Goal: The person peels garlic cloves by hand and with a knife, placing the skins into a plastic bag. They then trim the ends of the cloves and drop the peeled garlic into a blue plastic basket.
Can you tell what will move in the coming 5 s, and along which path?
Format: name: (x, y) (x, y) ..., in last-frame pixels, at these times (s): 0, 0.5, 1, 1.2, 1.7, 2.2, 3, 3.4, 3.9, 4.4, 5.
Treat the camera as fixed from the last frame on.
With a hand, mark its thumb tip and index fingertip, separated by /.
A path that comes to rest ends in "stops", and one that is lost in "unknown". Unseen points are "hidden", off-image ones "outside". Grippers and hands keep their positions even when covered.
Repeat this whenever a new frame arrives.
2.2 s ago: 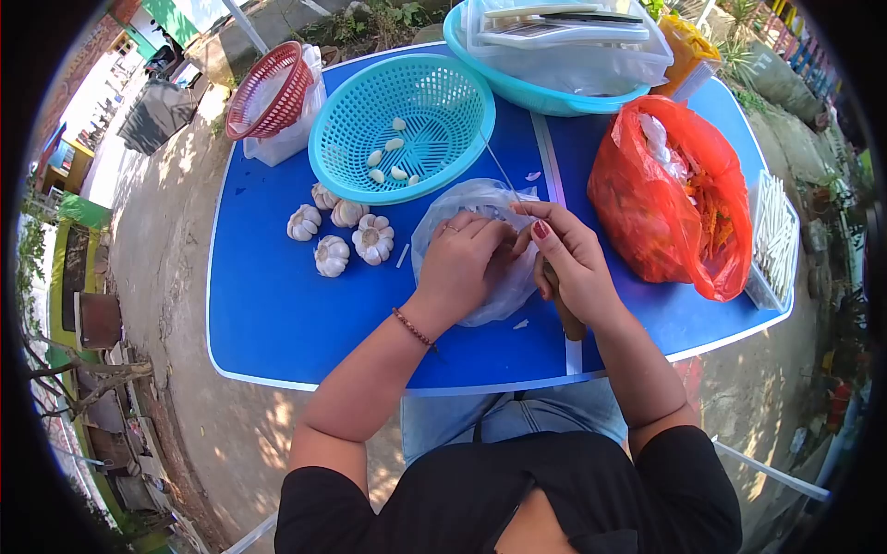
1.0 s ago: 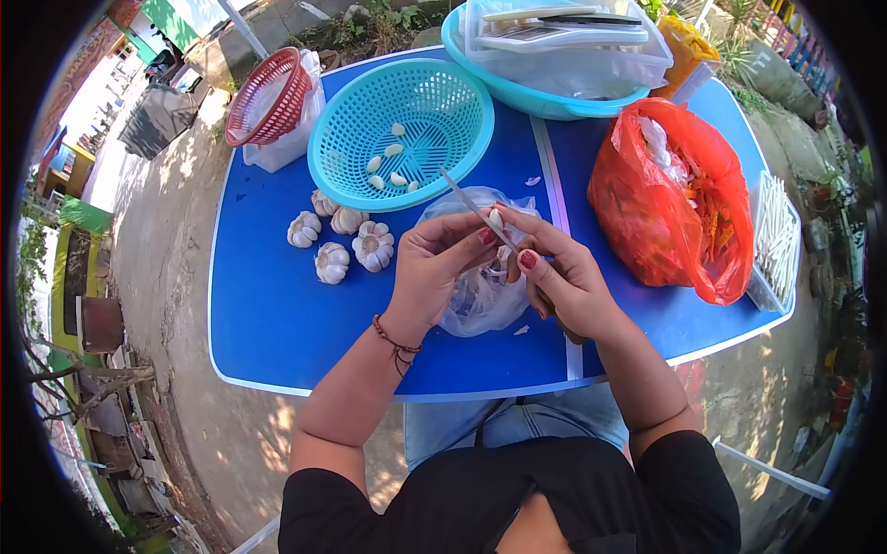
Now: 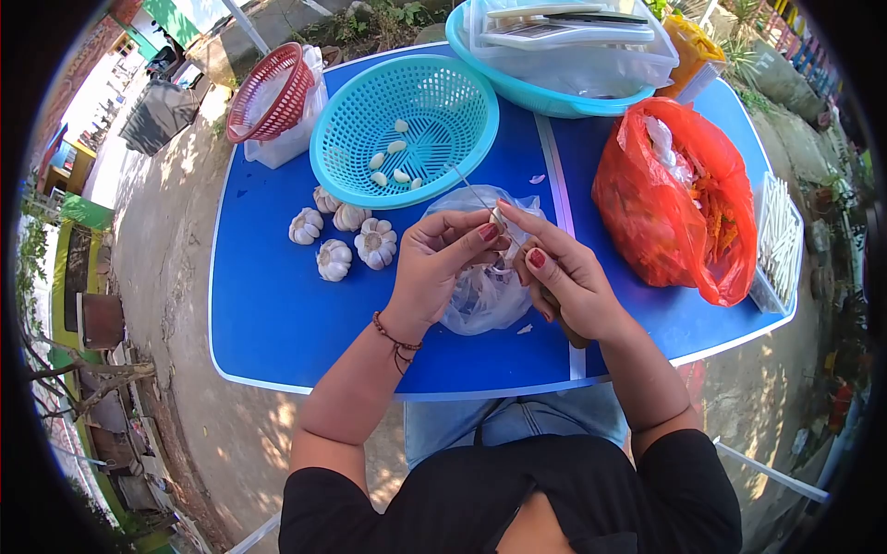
right hand: (534, 252)/(506, 212) (529, 258)/(505, 215) (537, 244)/(514, 214) (539, 248)/(517, 216) (536, 256)/(507, 215) (527, 268)/(511, 219) (535, 249)/(511, 219) (551, 243)/(514, 229) (538, 257)/(507, 223) (539, 254)/(509, 219) (539, 250)/(509, 219)

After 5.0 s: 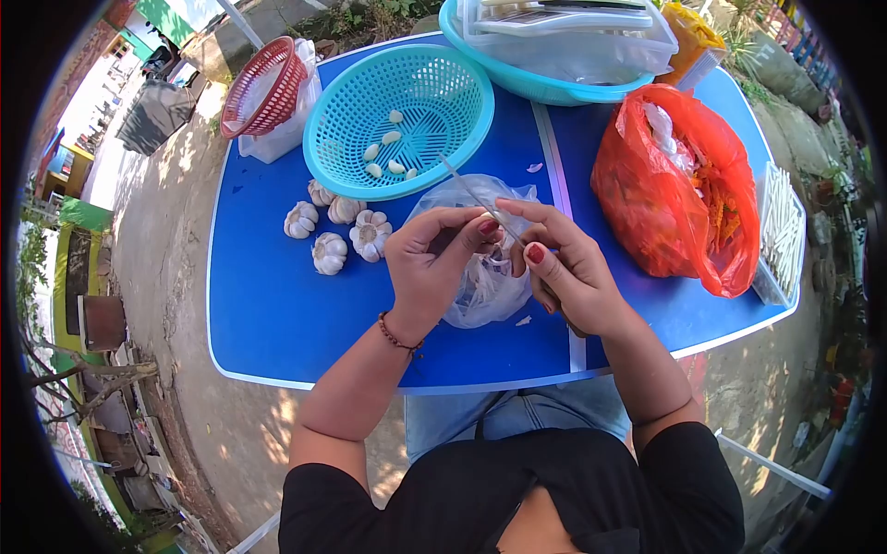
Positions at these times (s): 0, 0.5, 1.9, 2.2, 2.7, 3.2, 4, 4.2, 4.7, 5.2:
left hand: (483, 227)/(487, 212) (481, 225)/(486, 202) (477, 224)/(473, 200) stops

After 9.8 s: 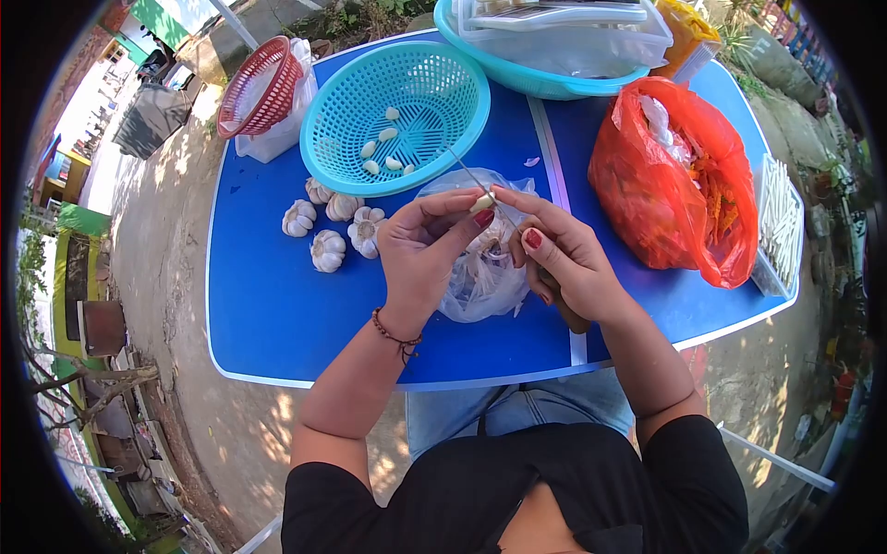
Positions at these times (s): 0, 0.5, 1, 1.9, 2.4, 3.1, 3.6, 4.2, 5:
left hand: (479, 222)/(472, 198) (481, 223)/(476, 200) (483, 224)/(475, 201) (478, 224)/(475, 205) (478, 223)/(473, 206) (481, 230)/(480, 214) (480, 225)/(477, 205) (482, 221)/(480, 198) (484, 219)/(483, 191)
right hand: (530, 232)/(501, 195) (532, 231)/(500, 195) (530, 232)/(501, 196) (527, 235)/(496, 199) (527, 234)/(497, 199) (534, 235)/(501, 200) (537, 230)/(501, 203) (549, 219)/(505, 208) (540, 224)/(501, 199)

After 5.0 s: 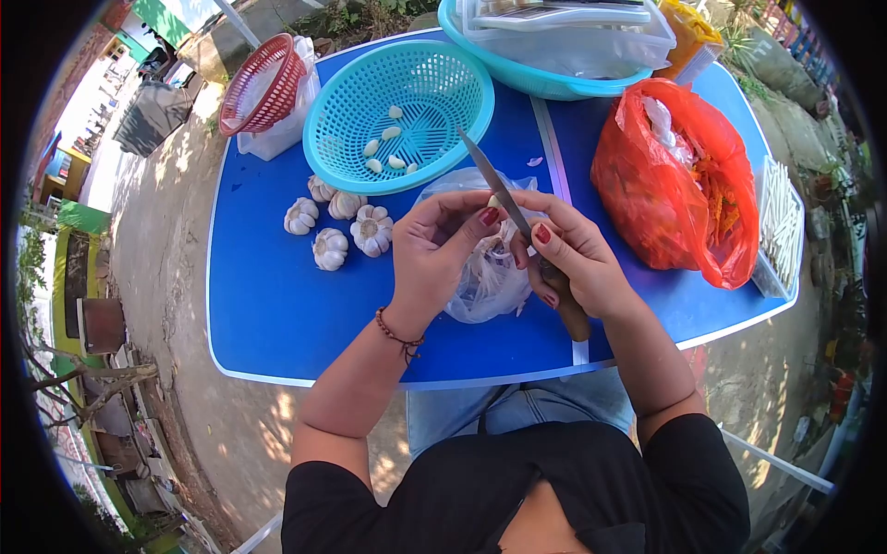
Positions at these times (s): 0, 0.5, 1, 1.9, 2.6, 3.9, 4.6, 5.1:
kitchen knife with wooden handle: (523, 226) (530, 219) (521, 219) (459, 158) (517, 214) (546, 198) (512, 240) (505, 231)
small garlic clove: (496, 205) (480, 194) (495, 205) hidden (399, 153) stops
plump garlic clove: hidden hidden hidden hidden hidden (516, 218) (485, 202) (483, 198)
left hand: (488, 217)/(487, 190) (478, 212)/(474, 183) (489, 226)/(486, 201) (435, 188)/(437, 166) (497, 243)/(498, 211) (499, 233)/(513, 199) (475, 216)/(485, 187) (478, 218)/(482, 187)
right hand: (544, 223)/(505, 198) (545, 214)/(512, 202) (538, 226)/(506, 196) (458, 163)/(447, 143) (524, 232)/(518, 210) (518, 234)/(538, 180) (519, 252)/(505, 207) (516, 247)/(504, 203)

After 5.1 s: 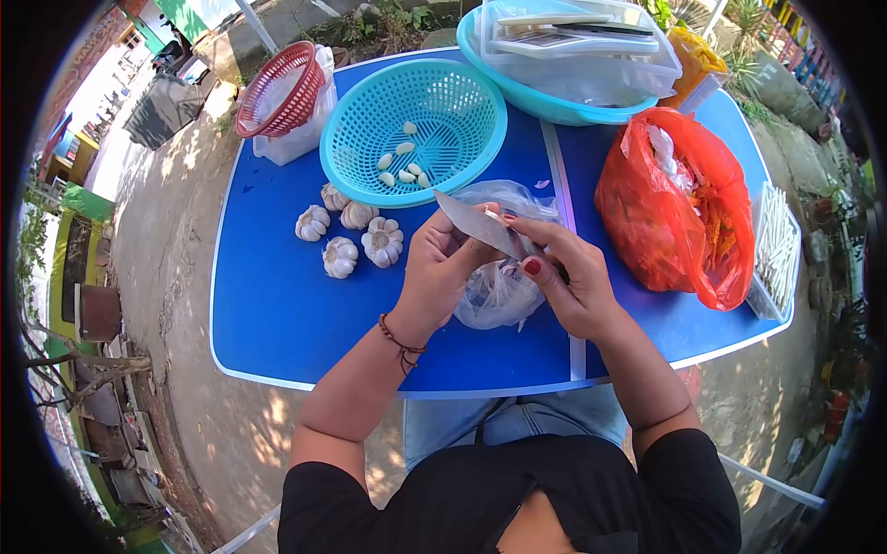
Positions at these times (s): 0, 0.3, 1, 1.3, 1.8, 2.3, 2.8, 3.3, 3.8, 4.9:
kitchen knife with wooden handle: (514, 249) (513, 247) (554, 219) (521, 261) (517, 262) (517, 256) (523, 249) (538, 235) (513, 251) (514, 250)
right hand: (523, 265)/(514, 224) (525, 261)/(515, 223) (560, 224)/(539, 203) (526, 273)/(523, 234) (522, 276)/(516, 232) (525, 271)/(514, 239) (548, 248)/(513, 237) (553, 235)/(528, 224) (517, 270)/(517, 224) (524, 265)/(519, 222)

